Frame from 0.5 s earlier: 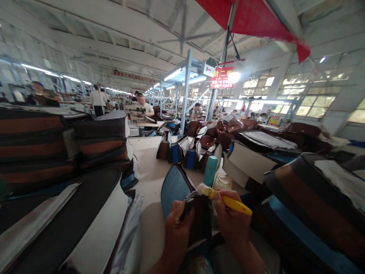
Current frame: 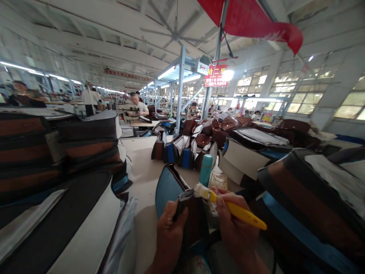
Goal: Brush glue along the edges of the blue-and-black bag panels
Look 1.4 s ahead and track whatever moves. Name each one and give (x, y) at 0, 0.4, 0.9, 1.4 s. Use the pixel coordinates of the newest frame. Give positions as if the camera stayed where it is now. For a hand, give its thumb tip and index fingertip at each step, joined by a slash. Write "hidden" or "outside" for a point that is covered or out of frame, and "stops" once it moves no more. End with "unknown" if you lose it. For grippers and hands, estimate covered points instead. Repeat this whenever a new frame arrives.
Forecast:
yellow-handled glue brush: (230, 206) (217, 204) (235, 209) (224, 209)
left hand: (187, 209)/(187, 213) (190, 210)/(192, 209) (195, 217)/(198, 217) (200, 221)/(202, 225)
right hand: (218, 199)/(218, 197) (212, 197)/(212, 199) (223, 202)/(222, 205) (217, 209)/(216, 214)

